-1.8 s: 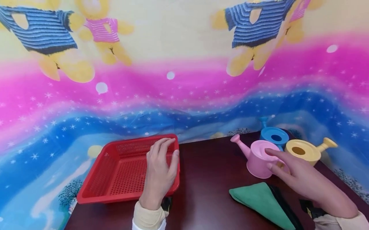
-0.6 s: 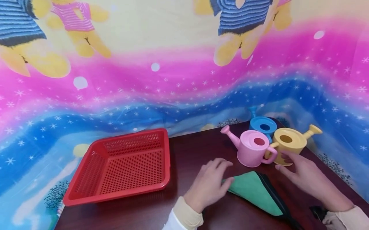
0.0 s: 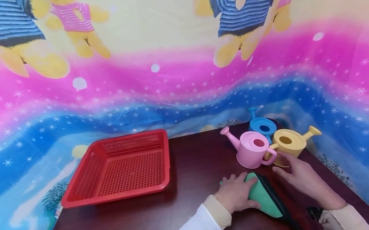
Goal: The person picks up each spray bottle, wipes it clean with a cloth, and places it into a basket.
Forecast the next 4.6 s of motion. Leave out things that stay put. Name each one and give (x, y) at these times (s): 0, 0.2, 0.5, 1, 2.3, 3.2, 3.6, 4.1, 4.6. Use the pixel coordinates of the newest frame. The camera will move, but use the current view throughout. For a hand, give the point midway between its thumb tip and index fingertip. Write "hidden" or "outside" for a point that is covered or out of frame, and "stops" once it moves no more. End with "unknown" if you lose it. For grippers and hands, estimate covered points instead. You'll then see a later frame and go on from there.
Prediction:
pink watering can: (251, 150) (251, 150) (251, 150) (249, 150) (242, 148) (206, 127) (206, 124) (202, 123) (205, 126)
green cloth with black edge: (262, 196) (264, 196) (265, 194) (251, 197) (180, 144) (177, 141) (190, 145) (195, 151) (183, 148)
left hand: (263, 194) (263, 195) (254, 191) (242, 191) (178, 135) (183, 142) (200, 145) (202, 146) (187, 142)
right hand: (276, 161) (274, 161) (273, 161) (270, 161) (266, 149) (233, 123) (231, 123) (226, 127) (229, 127)

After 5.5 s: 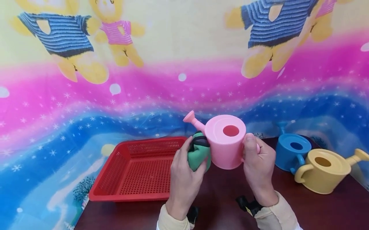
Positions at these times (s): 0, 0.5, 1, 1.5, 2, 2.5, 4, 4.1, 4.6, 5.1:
pink watering can: (225, 141) (228, 141) (225, 141) (238, 134) (229, 136) (221, 142) (227, 131) (226, 132) (221, 135) (222, 132)
green cloth with black edge: (199, 151) (197, 152) (201, 154) (213, 163) (208, 158) (199, 153) (219, 162) (218, 162) (209, 157) (213, 159)
left hand: (201, 148) (201, 148) (205, 152) (217, 161) (213, 156) (205, 150) (223, 162) (222, 160) (214, 153) (217, 156)
right hand: (248, 145) (252, 144) (250, 145) (261, 142) (251, 144) (242, 147) (245, 145) (243, 145) (233, 147) (225, 150)

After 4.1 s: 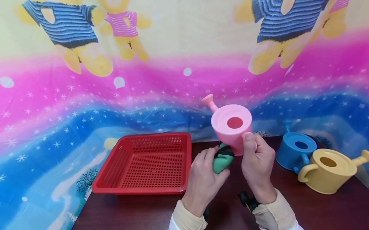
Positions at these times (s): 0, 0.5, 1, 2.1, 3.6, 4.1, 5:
pink watering can: (232, 129) (226, 132) (228, 129) (231, 122) (227, 140) (229, 142) (246, 161)
green cloth with black edge: (222, 159) (213, 154) (217, 156) (220, 158) (202, 156) (198, 153) (213, 156)
left hand: (226, 157) (218, 151) (221, 153) (224, 157) (206, 149) (199, 145) (216, 163)
right hand: (249, 143) (238, 144) (230, 148) (246, 140) (258, 144) (261, 144) (269, 134)

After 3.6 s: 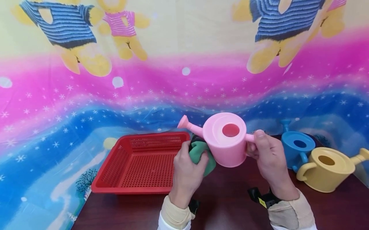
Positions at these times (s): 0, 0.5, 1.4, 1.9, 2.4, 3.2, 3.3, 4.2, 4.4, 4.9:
pink watering can: (225, 139) (227, 141) (245, 160) (242, 160) (242, 152) (240, 137) (235, 137) (230, 142) (228, 147) (224, 156)
green cloth with black edge: (201, 155) (197, 153) (212, 155) (210, 153) (200, 163) (205, 157) (206, 156) (201, 151) stops
left hand: (204, 148) (198, 145) (215, 162) (213, 161) (212, 158) (212, 157) (213, 156) (206, 150) stops
right hand: (256, 143) (259, 143) (267, 133) (264, 133) (267, 130) (272, 138) (266, 139) (244, 151) (239, 157) (232, 162)

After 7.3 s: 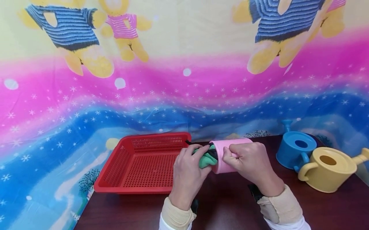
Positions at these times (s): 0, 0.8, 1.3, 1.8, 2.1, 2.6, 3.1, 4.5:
pink watering can: (223, 155) (229, 150) (231, 143) (237, 136) (241, 138) (247, 145) (251, 145) (253, 143)
green cloth with black edge: (207, 157) (203, 155) (206, 159) (211, 159) (211, 160) (210, 166) (209, 166) (208, 169)
right hand: (235, 158) (246, 152) (252, 141) (267, 138) (277, 140) (283, 137) (285, 134) (284, 132)

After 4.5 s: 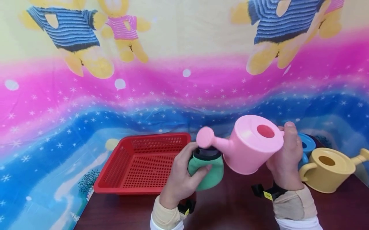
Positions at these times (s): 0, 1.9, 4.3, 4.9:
pink watering can: (252, 144) hidden (225, 188) (223, 199)
green cloth with black edge: (208, 169) (202, 157) (204, 155) (209, 161)
left hand: (213, 156) (205, 157) (208, 156) (214, 163)

